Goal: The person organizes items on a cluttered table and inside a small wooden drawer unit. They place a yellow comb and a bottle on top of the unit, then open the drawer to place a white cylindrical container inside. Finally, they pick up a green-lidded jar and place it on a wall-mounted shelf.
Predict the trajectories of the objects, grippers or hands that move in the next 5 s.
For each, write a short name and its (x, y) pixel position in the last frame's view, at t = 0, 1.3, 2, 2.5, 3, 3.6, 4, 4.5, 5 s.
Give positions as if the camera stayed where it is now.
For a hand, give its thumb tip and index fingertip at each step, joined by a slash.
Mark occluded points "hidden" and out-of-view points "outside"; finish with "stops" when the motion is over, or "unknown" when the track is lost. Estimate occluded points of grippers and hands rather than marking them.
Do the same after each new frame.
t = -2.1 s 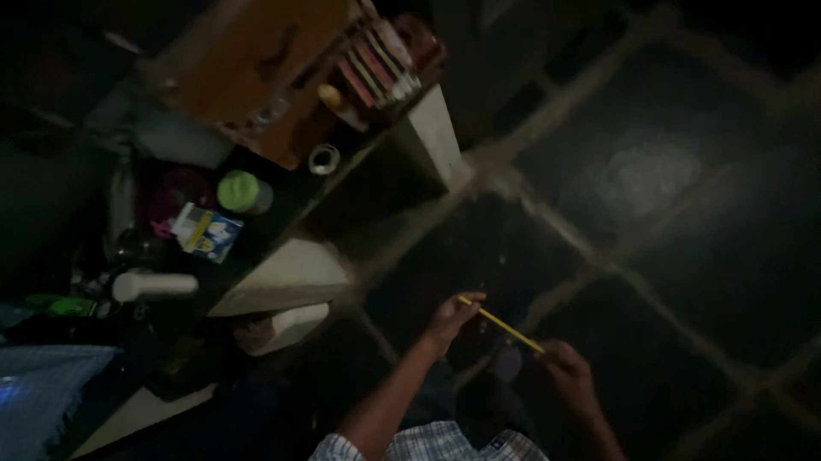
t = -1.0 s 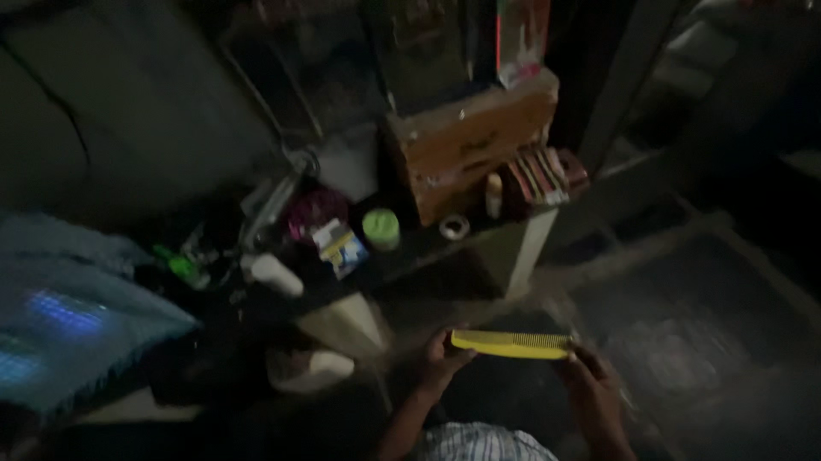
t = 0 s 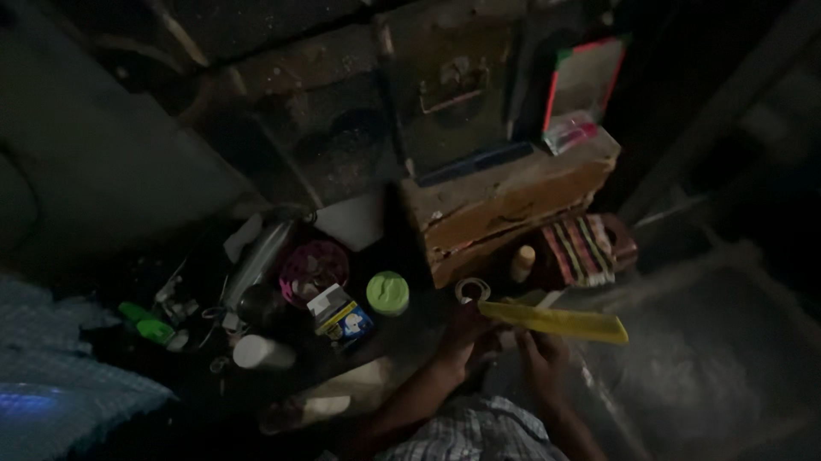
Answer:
yellow comb: (553, 321) (406, 122) (422, 101) (419, 110) (414, 105) (421, 111) (414, 130) stops
left hand: (496, 314)/(500, 306) (376, 141)/(364, 125) (381, 127)/(374, 120) (378, 134)/(373, 113) (371, 132)/(370, 115) (382, 142)/(377, 128) (367, 157)/(366, 145) (429, 305)/(421, 285) (441, 326)/(437, 302)
right hand: (525, 329)/(525, 319) (438, 125)/(434, 105) (448, 106)/(452, 89) (444, 109)/(447, 89) (449, 182)/(450, 169) (448, 273)/(448, 263) (477, 303)/(473, 299) (497, 324)/(493, 317) (475, 329)/(472, 321)

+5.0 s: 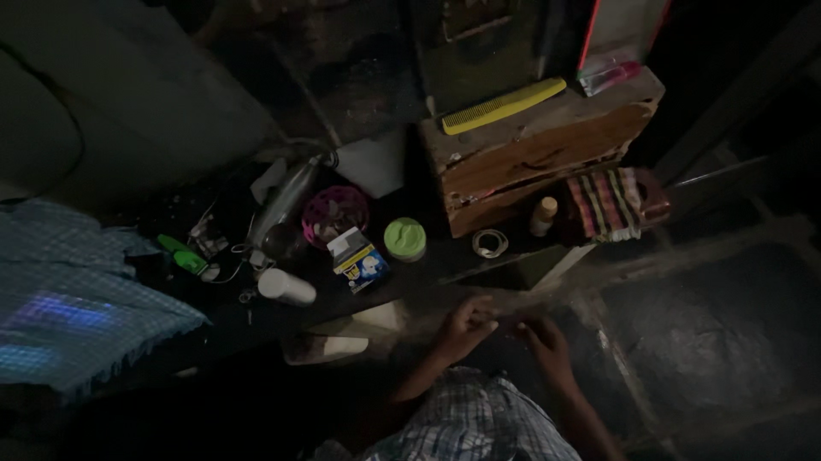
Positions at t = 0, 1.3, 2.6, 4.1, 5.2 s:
orange and white bottle: (543, 216) (543, 216) (519, 226) (498, 310) (539, 234)
left hand: (494, 323)/(490, 297) (488, 315)/(491, 299) (443, 323)/(444, 314) (507, 328)/(501, 301) (449, 296)/(455, 281)
right hand: (526, 327)/(522, 317) (561, 292)/(574, 278) (513, 237)/(523, 213) (499, 333)/(507, 325) (526, 257)/(550, 239)

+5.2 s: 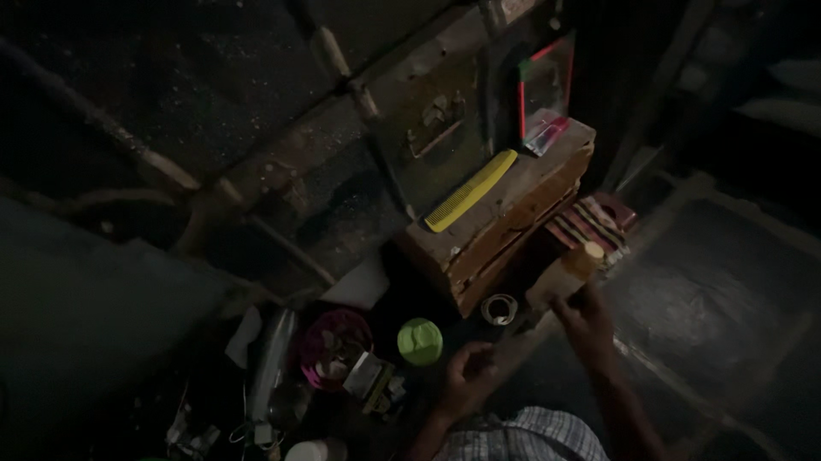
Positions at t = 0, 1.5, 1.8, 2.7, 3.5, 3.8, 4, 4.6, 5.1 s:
orange and white bottle: (566, 275) (513, 150) (497, 154) (492, 149) (544, 182) stops
left hand: (493, 366)/(490, 348) (480, 344)/(478, 333) (477, 347)/(478, 337) (477, 344)/(477, 337) (468, 349)/(466, 332) (473, 341)/(468, 326) (476, 343)/(471, 326) (478, 383)/(475, 365) (514, 447)/(508, 425)
right hand: (554, 299)/(565, 274) (501, 179)/(529, 155) (500, 189)/(524, 150) (477, 183)/(493, 156) (506, 218)/(520, 191) (487, 299)/(479, 292) (493, 323)/(486, 312) (501, 374)/(496, 370) (548, 437)/(541, 431)

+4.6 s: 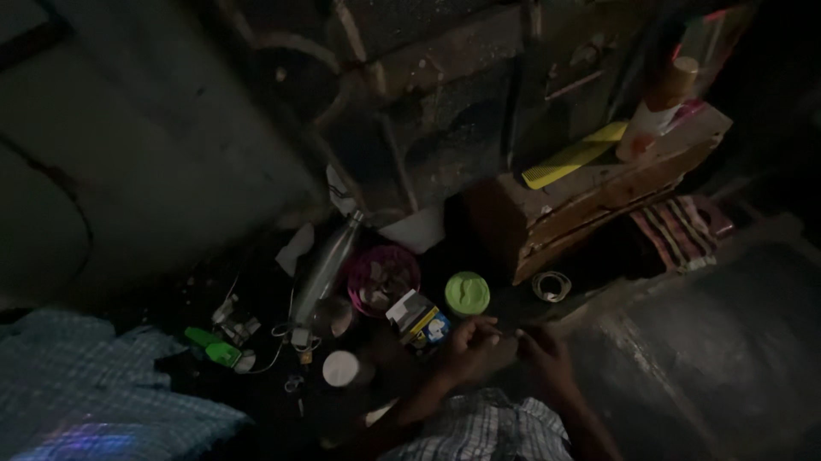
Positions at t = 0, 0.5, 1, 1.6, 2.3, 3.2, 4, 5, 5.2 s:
left hand: (495, 337)/(495, 321) (518, 403)/(515, 383) (494, 443)/(492, 425) (420, 460)/(419, 440) (356, 416)/(346, 392) (343, 377)/(300, 353) (333, 381)/(295, 357) (311, 360)/(281, 345) (309, 364)/(283, 349)
right hand: (519, 333)/(515, 330) (553, 401)/(546, 395) (531, 439)/(527, 433) (457, 452)/(455, 447) (406, 443)/(404, 442) (436, 440)/(439, 434) (438, 417)/(438, 412) (396, 366)/(392, 363) (390, 360)/(389, 361)

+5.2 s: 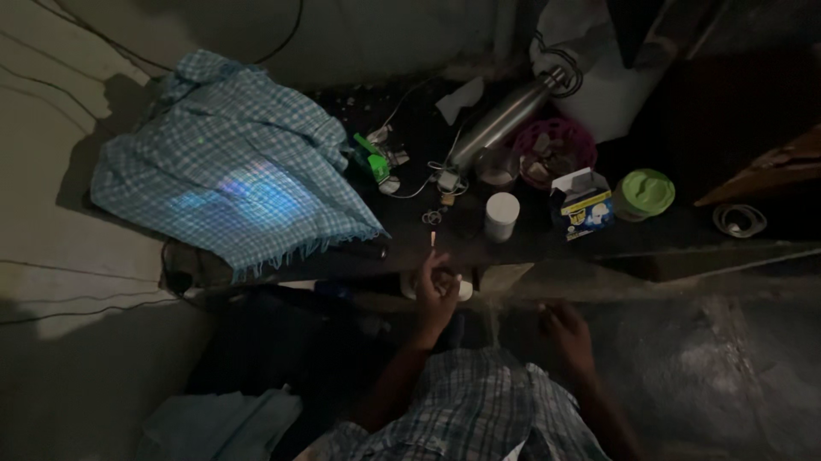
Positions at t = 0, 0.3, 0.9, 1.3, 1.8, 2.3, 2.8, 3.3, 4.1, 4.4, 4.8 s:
white cylindrical container: (500, 216) (500, 216) (500, 216) (500, 216) (500, 216) (485, 215) (511, 236) (628, 369) outside outside outside
left hand: (457, 277)/(438, 253) (457, 282)/(450, 264) (459, 290)/(453, 272) (464, 274)/(460, 260) (479, 279)/(474, 261) (497, 247)/(464, 205) (509, 257)/(492, 231) (593, 373)/(593, 320) outside outside outside
right hand: (544, 310)/(538, 310) (546, 313)/(536, 304) (555, 303)/(544, 300) (572, 298)/(565, 294) (566, 308)/(563, 306) (561, 314)/(557, 314) (584, 373)/(583, 372) (612, 424)/(638, 411) outside outside outside

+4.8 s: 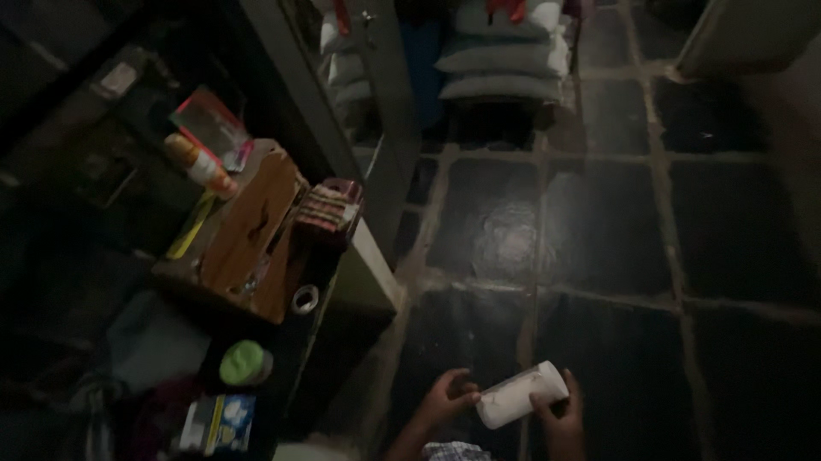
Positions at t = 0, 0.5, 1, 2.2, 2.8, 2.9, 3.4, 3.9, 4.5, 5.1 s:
white cylindrical container: (522, 396) (501, 311) (464, 283) (411, 286) (379, 282) (366, 279) (294, 243) (296, 229) (287, 228) (289, 226)
left hand: (478, 392)/(468, 371) (460, 312)/(468, 316) (427, 284)/(435, 289) (379, 309)/(383, 310) (357, 316)/(359, 313) (344, 312)/(345, 308) (260, 266)/(245, 260) (176, 227)/(161, 227) (142, 233)/(112, 234) (193, 234)/(168, 229)
right hand: (531, 393)/(569, 376) (517, 312)/(544, 300) (487, 289)/(503, 272) (444, 279)/(437, 263) (397, 282)/(394, 249) (383, 278)/(380, 245) (309, 238)/(317, 227) (311, 224)/(314, 215) (300, 221)/(300, 212) (302, 221)/(304, 212)

